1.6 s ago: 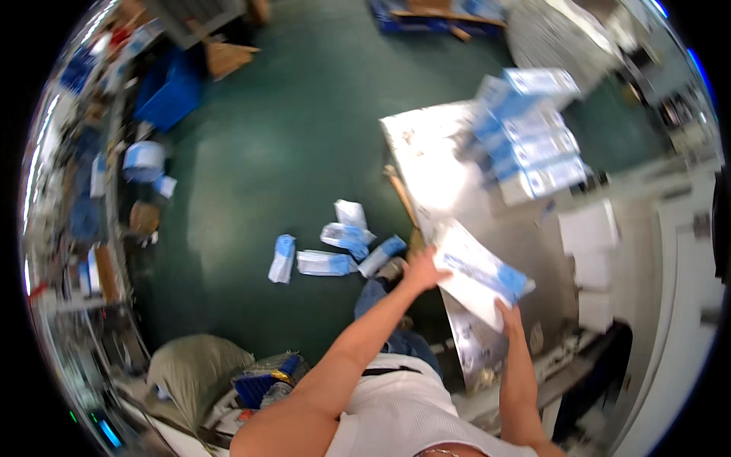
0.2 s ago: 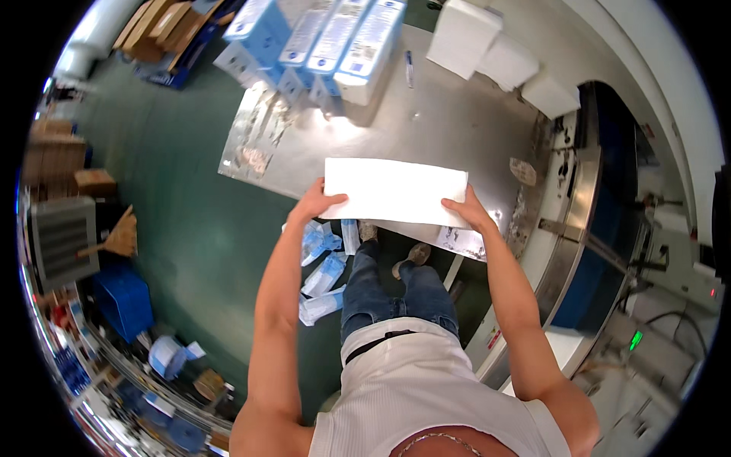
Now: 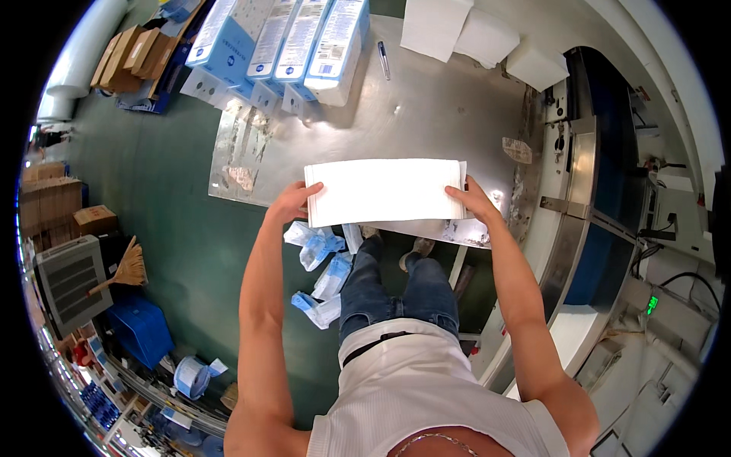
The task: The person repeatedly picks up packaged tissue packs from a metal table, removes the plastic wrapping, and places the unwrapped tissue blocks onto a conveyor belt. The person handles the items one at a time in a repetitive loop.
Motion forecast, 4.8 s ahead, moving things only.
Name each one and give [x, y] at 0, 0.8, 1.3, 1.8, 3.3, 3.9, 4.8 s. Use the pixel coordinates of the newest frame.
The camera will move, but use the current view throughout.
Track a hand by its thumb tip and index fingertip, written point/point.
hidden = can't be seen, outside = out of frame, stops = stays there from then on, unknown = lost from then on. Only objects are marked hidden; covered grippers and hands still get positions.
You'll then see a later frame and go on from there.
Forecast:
white tissue block: [386, 191] [384, 188] [399, 189] [398, 232] [200, 253] [125, 186] [134, 14]
left hand: [324, 186]/[317, 185] [334, 209]/[314, 177] [335, 197]/[317, 174] [326, 270]/[296, 239] [164, 293]/[148, 274] [91, 221]/[82, 211] [104, 23]/[107, 13]
right hand: [443, 190]/[453, 175] [439, 212]/[447, 195] [470, 202]/[481, 175] [479, 219]/[485, 181] [267, 227]/[281, 170] [178, 167]/[186, 161] [165, 22]/[171, 24]

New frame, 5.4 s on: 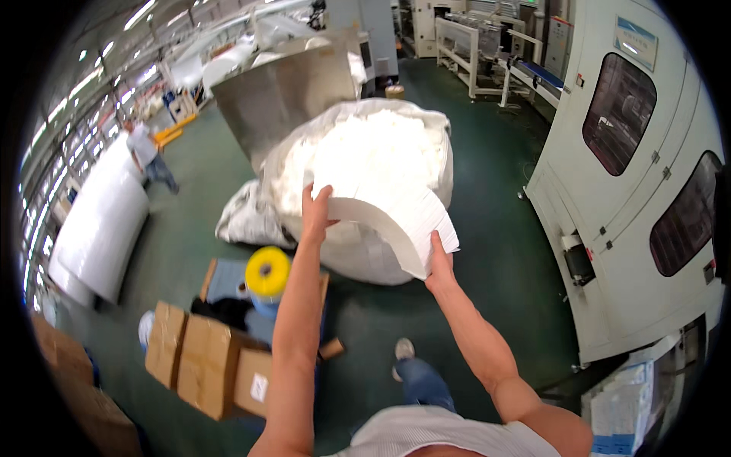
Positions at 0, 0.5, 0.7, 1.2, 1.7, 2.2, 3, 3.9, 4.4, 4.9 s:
white tissue block: [624, 422] [624, 422] [624, 422] [624, 422] [623, 416] [650, 426] [621, 449] [619, 451] [626, 436] [627, 428]
blue and white plastic wrapper: [624, 422] [624, 422] [624, 422] [624, 422] [623, 416] [650, 426] [621, 449] [620, 451] [629, 433] [630, 422]
left hand: [329, 188]/[314, 185] [404, 282]/[401, 280] [414, 338]/[412, 333] [549, 443]/[543, 435] [632, 396]/[621, 407] [647, 422]/[638, 432] [620, 448]/[612, 453] [613, 437]/[616, 431] [619, 454]/[613, 453] [607, 454]/[608, 452]
right hand: [431, 232]/[436, 229] [415, 273]/[417, 277] [480, 409]/[479, 415] outside outside unknown

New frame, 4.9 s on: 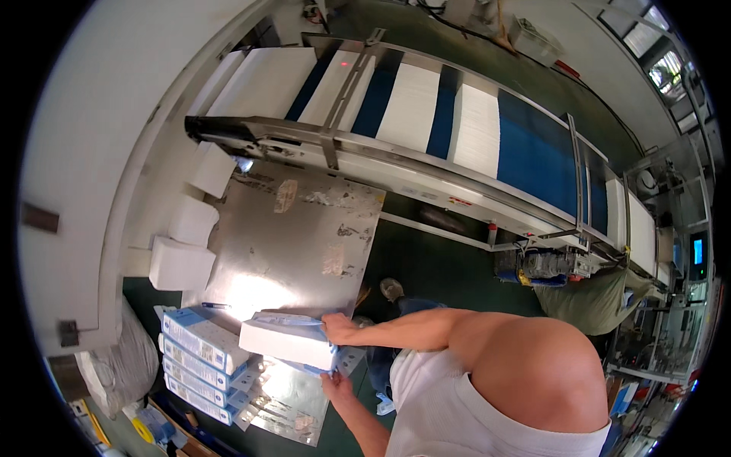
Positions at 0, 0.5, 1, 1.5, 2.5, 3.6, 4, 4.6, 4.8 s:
white tissue block: [288, 343] [310, 325] [299, 326] [327, 323] [370, 383] [320, 330] [316, 333] [284, 303] [280, 296]
blue and white plastic wrapper: [294, 326] [310, 306] [300, 314] [313, 319] hidden hidden hidden hidden hidden
left hand: [319, 372]/[324, 365] [342, 341]/[347, 344] [241, 315]/[246, 319] [330, 360]/[324, 364] [395, 403]/[387, 407] [332, 367]/[306, 377] [326, 367]/[310, 370] [274, 336]/[263, 335] [269, 326]/[267, 325]
right hand: [322, 326]/[326, 327] [328, 301]/[332, 298] [328, 307]/[333, 323] [344, 297]/[339, 272] [355, 360]/[327, 352] [339, 292]/[324, 280] [338, 297]/[314, 273] [302, 268]/[298, 240] [296, 266]/[295, 245]

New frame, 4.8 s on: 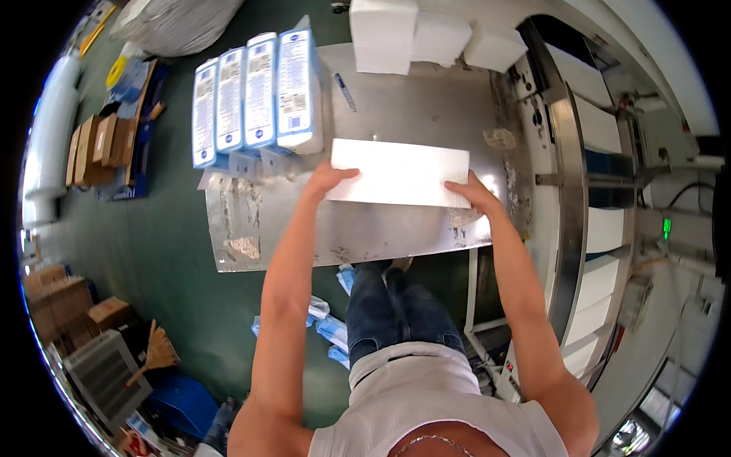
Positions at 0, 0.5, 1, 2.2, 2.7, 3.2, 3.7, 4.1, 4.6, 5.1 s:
white tissue block: [400, 174] [397, 180] [395, 182] [387, 157] [388, 153] [383, 151] stops
left hand: [357, 172]/[349, 165] [360, 177]/[343, 156] [359, 171]/[339, 153] [331, 158]/[315, 150] [324, 164]/[308, 161] [451, 184]/[461, 173] [466, 180]/[469, 169] [463, 186]/[453, 178] stops
right hand: [444, 183]/[453, 169] [435, 181]/[451, 167] [434, 187]/[457, 171] [438, 170]/[460, 159] [438, 174]/[455, 153] [461, 190]/[448, 159] [476, 168]/[453, 160] [446, 40]/[447, 32] [441, 35]/[440, 29] [445, 25]/[436, 12]

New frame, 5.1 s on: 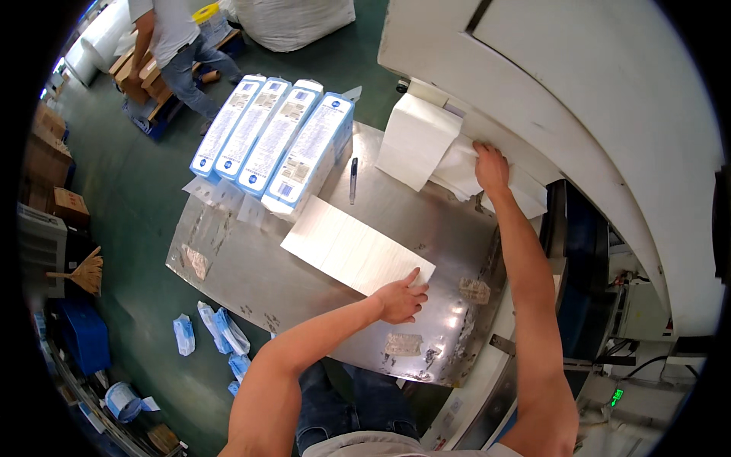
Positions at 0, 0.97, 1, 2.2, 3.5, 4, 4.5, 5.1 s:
white tissue block: [356, 250] [358, 256] [359, 257] [363, 270] [518, 435] outside hidden hidden
small stack of white tissues: [463, 165] [451, 296] [451, 297] hidden hidden hidden hidden hidden
blue and white tissue pack: [310, 154] [310, 154] [310, 154] [310, 154] [310, 154] [310, 154] [310, 154] [324, 158]
left hand: [413, 320]/[411, 307] [400, 317]/[401, 302] [400, 317]/[402, 301] [308, 264]/[308, 247] [500, 440]/[494, 418] outside [320, 287]/[318, 266] [321, 211]/[314, 208]
right hand: [481, 156]/[479, 140] [485, 300]/[460, 286] [487, 301]/[460, 287] [408, 304]/[433, 286] [545, 434]/[552, 421] [516, 437]/[523, 438] [360, 408]/[365, 399] [334, 381]/[340, 370]

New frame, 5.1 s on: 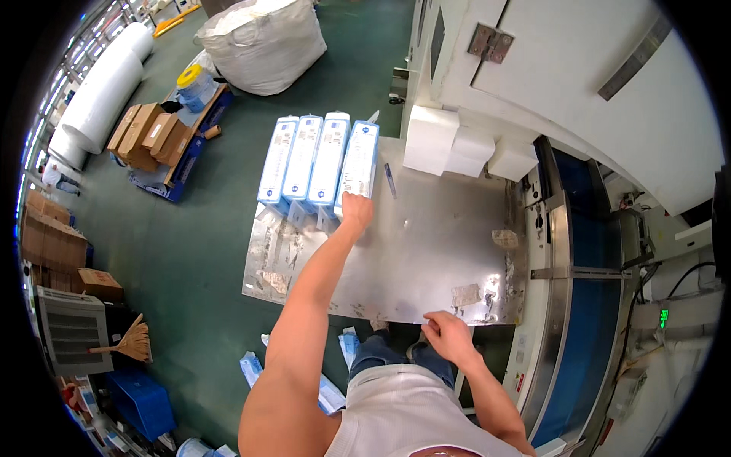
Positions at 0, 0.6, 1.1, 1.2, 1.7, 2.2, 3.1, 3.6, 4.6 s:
blue and white tissue pack: [359, 169] [384, 296] [381, 291] [383, 297] [391, 289] [392, 259] [399, 260] [403, 280] [349, 364]
left hand: [369, 210]/[362, 210] [373, 278]/[366, 286] [367, 255]/[371, 233] [369, 253]/[379, 237] [371, 317]/[366, 312] [374, 303]/[380, 306] [382, 192]/[370, 190] [361, 283]/[352, 278] [347, 401]/[331, 394]
right hand: [426, 326]/[428, 317] [388, 271]/[395, 277] [402, 259]/[402, 242] [402, 252]/[396, 235] [407, 317]/[409, 304] [422, 294]/[417, 298] [429, 288]/[404, 300] [433, 298]/[443, 294] [375, 363]/[368, 323]

